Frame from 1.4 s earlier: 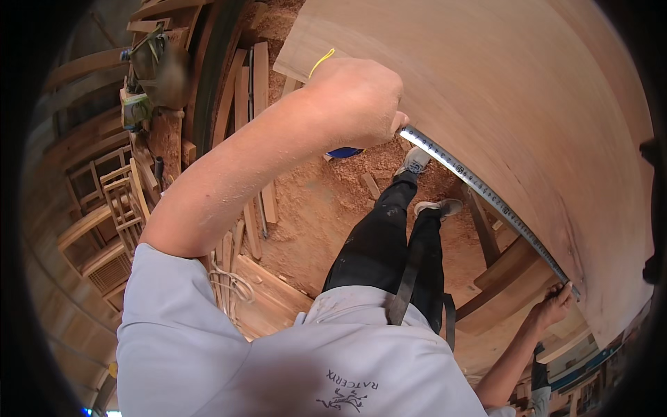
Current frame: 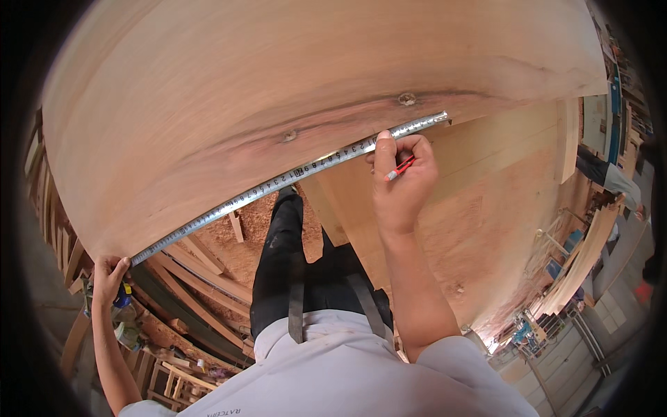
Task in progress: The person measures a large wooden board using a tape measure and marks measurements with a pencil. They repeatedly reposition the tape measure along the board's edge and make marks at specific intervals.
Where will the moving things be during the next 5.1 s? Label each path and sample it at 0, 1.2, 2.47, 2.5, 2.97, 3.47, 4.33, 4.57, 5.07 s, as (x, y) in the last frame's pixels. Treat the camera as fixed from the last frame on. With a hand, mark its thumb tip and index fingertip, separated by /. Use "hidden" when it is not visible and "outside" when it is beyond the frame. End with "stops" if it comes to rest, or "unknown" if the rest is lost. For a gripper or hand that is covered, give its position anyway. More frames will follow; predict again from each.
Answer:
blue tape measure with steel blade: (281, 181) (249, 197) (219, 199) (220, 199) (216, 199) (222, 199) (250, 173) (250, 165) (242, 171)
red pencil: (401, 168) (413, 159) hidden hidden hidden hidden (392, 126) (389, 118) (394, 116)
left hand: (126, 256)/(126, 273) (132, 255)/(131, 275) (134, 251)/(134, 258) (134, 250)/(134, 258) (136, 250)/(137, 260) (138, 245)/(139, 248) (139, 234)/(137, 247) stops
right hand: (383, 133)/(388, 151) (392, 132)/(396, 149) (448, 108)/(448, 118) (449, 108)/(448, 118) (442, 107)/(442, 120) (404, 111)/(411, 124) (383, 109)/(386, 123) (377, 106)/(381, 120) (384, 101)/(388, 115)

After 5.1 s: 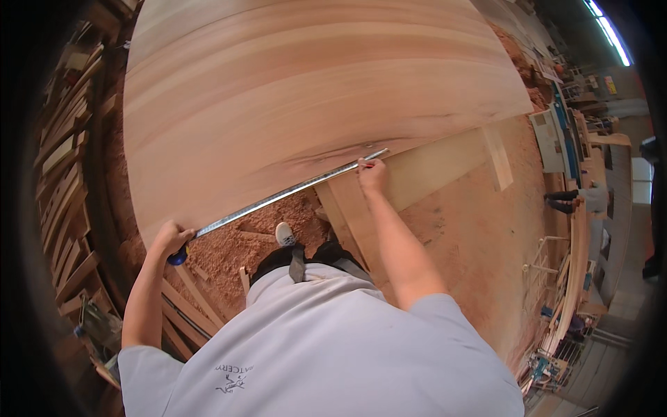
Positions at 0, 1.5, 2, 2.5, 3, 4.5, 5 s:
blue tape measure with steel blade: (283, 194) (272, 199) (285, 195) (286, 193) (283, 194) (369, 218) (382, 172)
left hand: (193, 232)/(185, 242) (198, 230)/(188, 236) (198, 229)/(189, 235) (194, 231)/(186, 239) (194, 231)/(186, 239) (277, 269)/(272, 278) (301, 215)/(292, 225)
right hand: (360, 158)/(363, 166) (368, 154)/(370, 161) (369, 158)/(372, 164) (361, 158)/(365, 165) (359, 157)/(363, 165) (429, 178)/(428, 185) (445, 142)/(445, 148)

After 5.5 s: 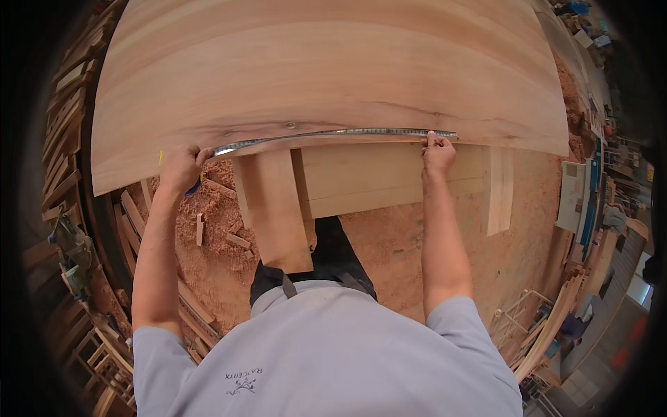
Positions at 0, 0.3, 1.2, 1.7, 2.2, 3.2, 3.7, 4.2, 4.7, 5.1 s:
blue tape measure with steel blade: (328, 132) (335, 134) (324, 139) (315, 143) (312, 144) (322, 139) (331, 134) (330, 134) (333, 134) (327, 136)
left hand: (209, 148)/(199, 159) (210, 148)/(200, 160) (215, 147)/(203, 153) (220, 153)/(206, 161) (220, 151)/(208, 161) (229, 151)/(218, 149) (232, 148)/(222, 143) (230, 151)/(220, 145) (228, 150)/(216, 145) (226, 151)/(214, 145)

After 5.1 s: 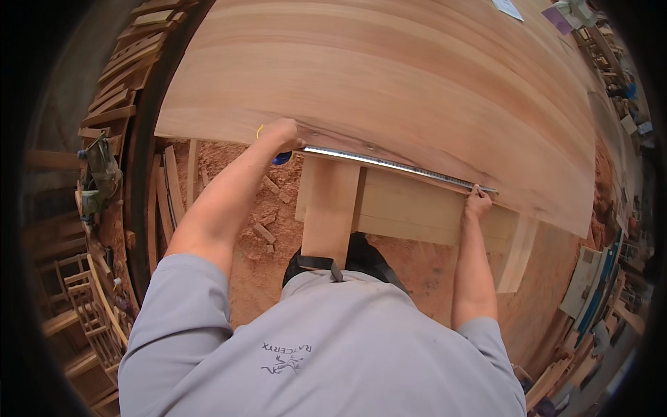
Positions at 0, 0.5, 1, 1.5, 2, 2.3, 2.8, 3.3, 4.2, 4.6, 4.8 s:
left hand: (302, 146)/(291, 137) (299, 145)/(285, 142) (297, 145)/(294, 140) (308, 147)/(298, 138) (309, 145)/(299, 137) (307, 146)/(298, 139) (306, 145)/(294, 137) (300, 145)/(288, 139) (291, 145)/(278, 148) stops

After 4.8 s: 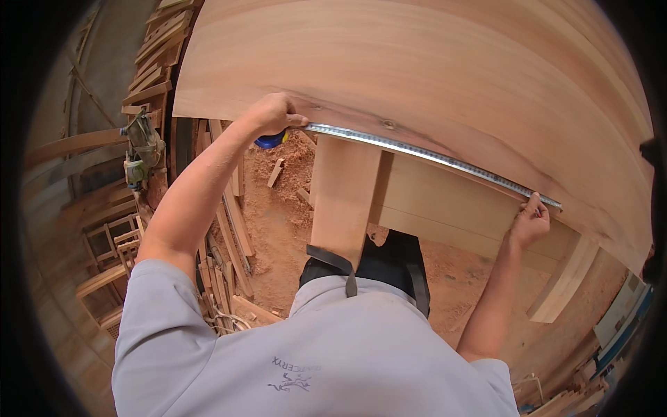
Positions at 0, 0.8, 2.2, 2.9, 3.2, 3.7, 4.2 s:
blue tape measure with steel blade: (422, 152) (414, 153) (293, 126) (294, 130) (297, 132) (269, 126) (260, 125)
red pencil: (538, 212) hidden (394, 172) (385, 168) (386, 167) hidden hidden
left hand: (306, 121)/(290, 124) (313, 124)/(296, 127) (193, 118)/(189, 127) (188, 116)/(178, 123) (189, 115)/(181, 121) (194, 116)/(187, 121) (199, 116)/(195, 120)
right hand: (537, 192)/(530, 201) (549, 200)/(543, 209) (390, 145)/(386, 157) (380, 142)/(378, 155) (381, 141)/(379, 156) (389, 145)/(386, 158) (408, 150)/(403, 162)

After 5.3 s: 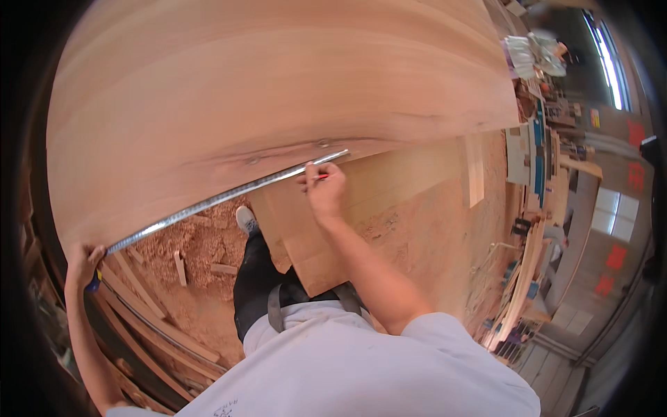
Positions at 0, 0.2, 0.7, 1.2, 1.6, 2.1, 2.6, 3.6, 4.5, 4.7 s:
blue tape measure with steel blade: (224, 197) (249, 194) (316, 159) (330, 156) (338, 157) (342, 163) (342, 165) (290, 191) (337, 162) (315, 162)
red pencil: (321, 177) (350, 181) (430, 152) (430, 150) (429, 151) (428, 154) (429, 154) hidden (428, 152) hidden
left hand: (101, 246)/(99, 263) (109, 248)/(108, 264) (132, 219)/(126, 239) (131, 217)/(130, 233) (128, 219)/(127, 239) (119, 222)/(119, 246) (119, 226)/(119, 248) (119, 226)/(118, 246) (125, 224)/(124, 245) (147, 208)/(135, 230)
right hand: (311, 162)/(310, 176) (339, 162)/(336, 174) (422, 136)/(421, 143) stops

